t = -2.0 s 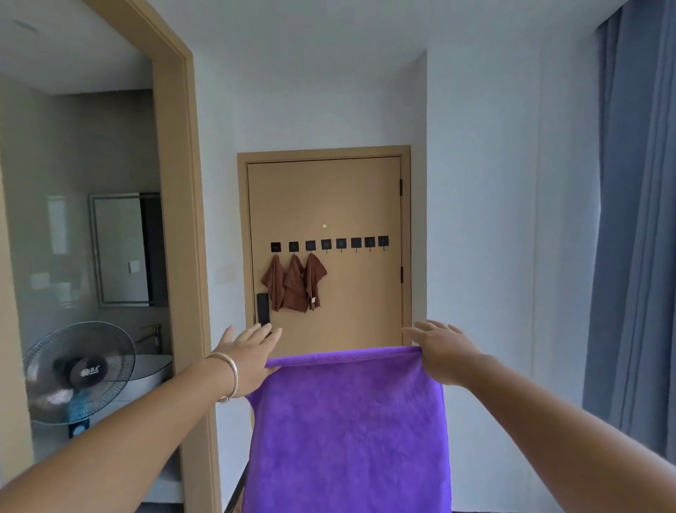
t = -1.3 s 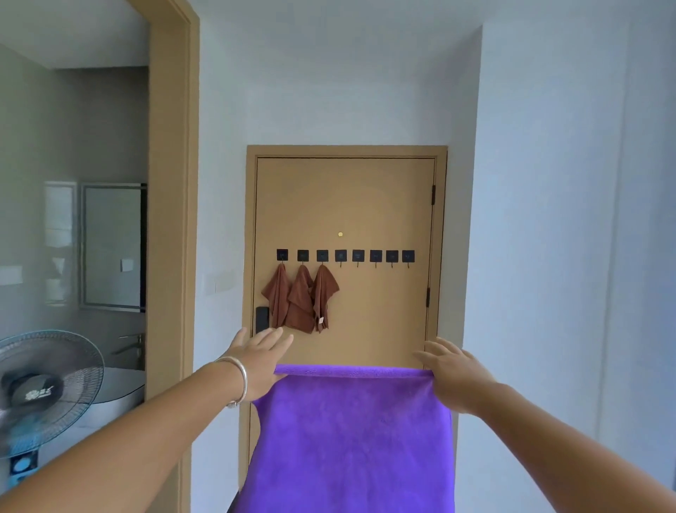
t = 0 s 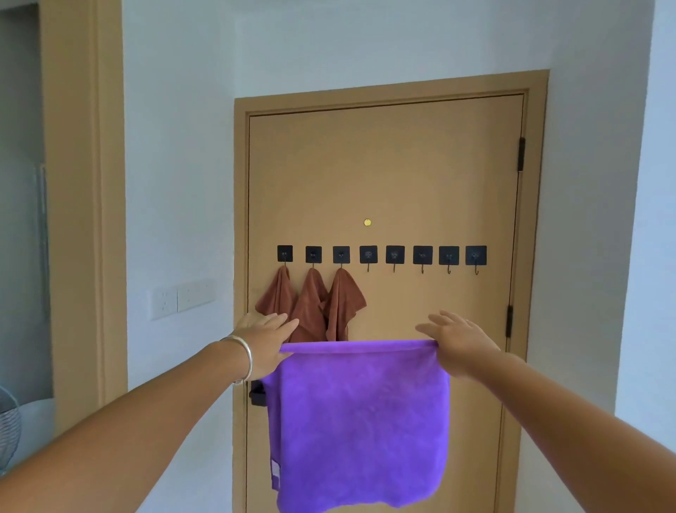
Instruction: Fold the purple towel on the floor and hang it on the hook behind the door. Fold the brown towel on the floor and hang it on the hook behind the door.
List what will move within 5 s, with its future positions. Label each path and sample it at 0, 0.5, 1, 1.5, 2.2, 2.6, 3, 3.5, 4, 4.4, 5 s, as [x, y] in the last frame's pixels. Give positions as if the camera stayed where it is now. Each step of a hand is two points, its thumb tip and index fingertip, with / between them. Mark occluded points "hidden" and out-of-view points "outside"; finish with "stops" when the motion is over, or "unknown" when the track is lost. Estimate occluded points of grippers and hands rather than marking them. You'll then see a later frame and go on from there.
purple towel: [359, 423] [358, 370] [350, 309] [355, 297] [361, 297] [366, 307] [370, 311] [370, 311] [370, 311] hidden hidden
left hand: [289, 346]/[296, 315] [315, 322]/[323, 301] [316, 283]/[335, 275] [337, 270]/[345, 267] [353, 277]/[358, 267] [357, 297]/[358, 292] [359, 299]/[354, 297] [413, 281]/[416, 267] [474, 298]/[483, 276] [541, 332]/[559, 301] outside
right hand: [447, 341]/[416, 321] [427, 325]/[407, 315] [404, 282]/[392, 279] [404, 268]/[393, 267] [382, 284]/[381, 278] [378, 300]/[376, 284] [390, 303]/[386, 298] [445, 290]/[448, 279] [517, 313]/[530, 298] [606, 375]/[639, 363] unknown

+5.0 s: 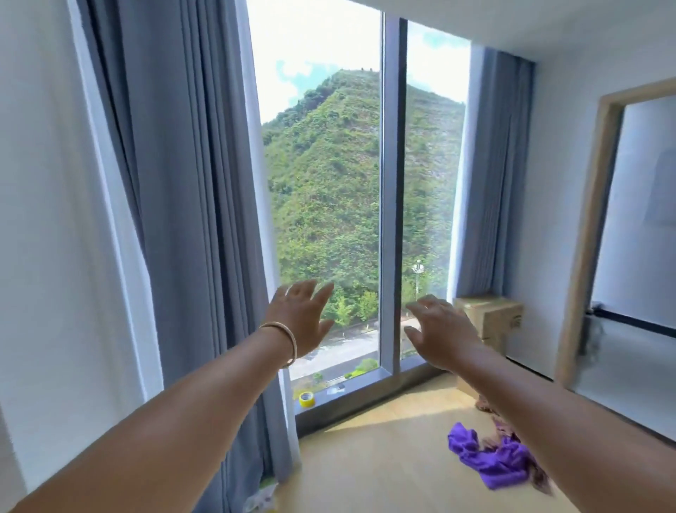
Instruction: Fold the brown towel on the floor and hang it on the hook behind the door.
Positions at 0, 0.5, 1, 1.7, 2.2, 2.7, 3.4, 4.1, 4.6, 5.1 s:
left hand: [334, 316]/[330, 276] [549, 331]/[547, 291] outside outside outside outside outside outside outside [632, 298]/[613, 286]
right hand: [404, 326]/[405, 304] [643, 355]/[642, 336] outside outside outside outside outside outside outside [649, 296]/[635, 290]

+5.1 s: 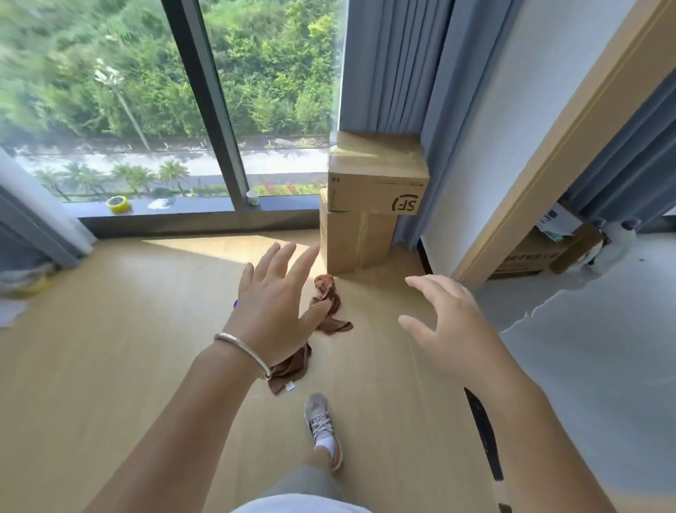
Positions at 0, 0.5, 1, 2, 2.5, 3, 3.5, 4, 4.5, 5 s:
brown towel: [328, 304] [328, 304] [328, 304] [322, 303] [320, 287] [283, 255] [167, 287] [37, 458] [149, 489] [215, 473]
left hand: [327, 296]/[315, 239] [287, 251]/[277, 224] [309, 303]/[303, 287] [328, 322]/[326, 317] [302, 297]/[303, 285] [241, 279]/[243, 278] [76, 340]/[78, 334] outside outside outside
right hand: [403, 312]/[405, 273] [351, 254]/[349, 228] [342, 298]/[336, 283] [343, 324]/[341, 321] [333, 280]/[330, 280] [292, 220]/[288, 224] [177, 229]/[169, 233] [63, 352]/[50, 368] [195, 404]/[189, 421] [259, 400]/[263, 410]

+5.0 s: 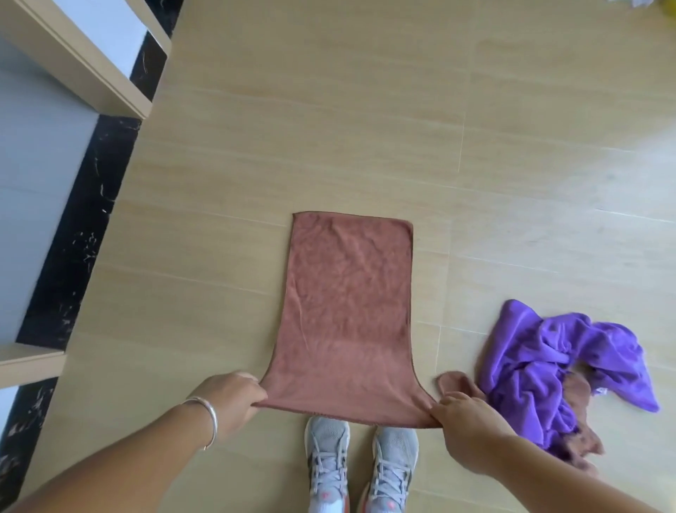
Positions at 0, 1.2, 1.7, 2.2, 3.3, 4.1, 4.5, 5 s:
brown towel: [348, 317] [350, 268] [348, 267] [352, 265] hidden hidden hidden hidden
left hand: [256, 403]/[256, 404] [309, 326]/[308, 293] [297, 320]/[302, 299] [278, 287]/[295, 273] unknown
right hand: [453, 418]/[429, 410] [393, 327]/[387, 297] [392, 326]/[391, 303] [421, 301]/[411, 301] unknown

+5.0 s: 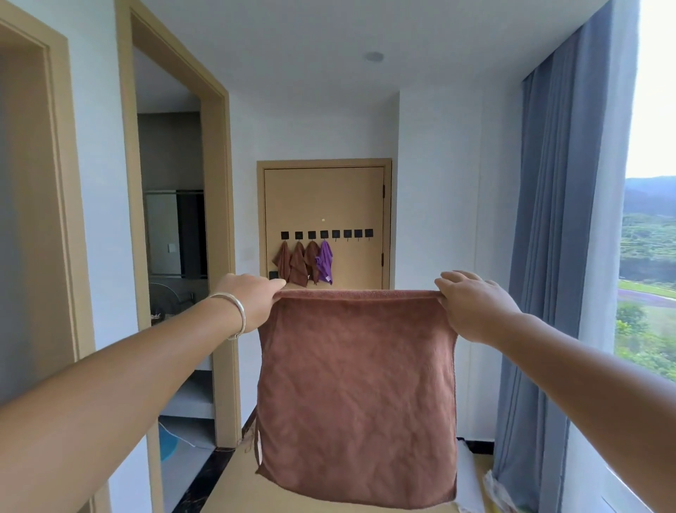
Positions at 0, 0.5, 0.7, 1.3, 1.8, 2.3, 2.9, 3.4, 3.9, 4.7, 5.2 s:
brown towel: [357, 395] [328, 348] [316, 328] [314, 315] [336, 294] [336, 289] [324, 271] [327, 272] [336, 261] [330, 253] [330, 252]
left hand: [269, 284]/[271, 297] [267, 276]/[268, 287] [262, 271]/[264, 279] [273, 272]/[273, 279] [296, 260]/[297, 265] [305, 261]/[306, 265] [300, 254]/[301, 257] [304, 253]/[305, 256] [314, 248]/[315, 250] [320, 243]/[323, 241] [324, 242]/[329, 236]
right hand: [440, 288]/[441, 294] [396, 277]/[397, 282] [377, 270]/[378, 274] [360, 271]/[361, 275] [370, 258]/[370, 262] [366, 261]/[367, 265] [350, 252]/[351, 255] [350, 252]/[349, 254] [357, 248]/[352, 248] [350, 239]/[345, 240] [344, 241]/[340, 237]

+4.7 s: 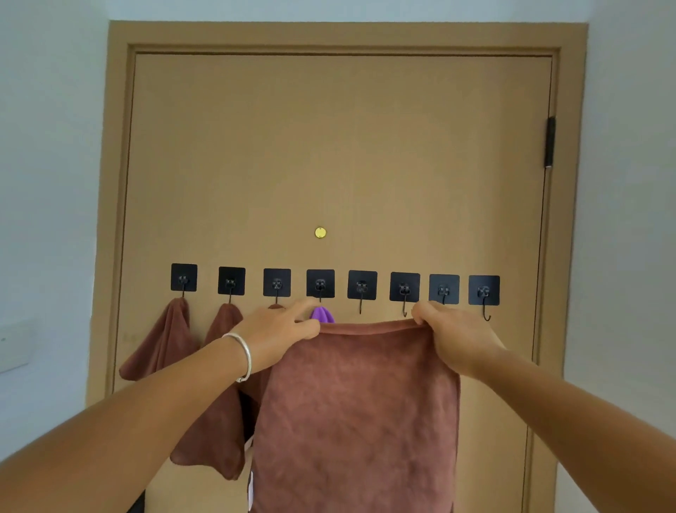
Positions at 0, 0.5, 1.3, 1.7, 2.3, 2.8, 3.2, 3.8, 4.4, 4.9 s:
brown towel: [357, 419] [348, 377] [359, 379] [367, 374] [367, 374] [367, 374] hidden hidden hidden hidden
left hand: [301, 333]/[315, 320] [322, 315]/[340, 294] [353, 369]/[340, 357] [349, 332]/[344, 333] [456, 317]/[461, 283] [600, 407]/[614, 356] unknown
right hand: [446, 326]/[423, 327] [403, 317]/[384, 299] [375, 366]/[368, 350] [420, 337]/[415, 340] [526, 323]/[528, 307] outside unknown

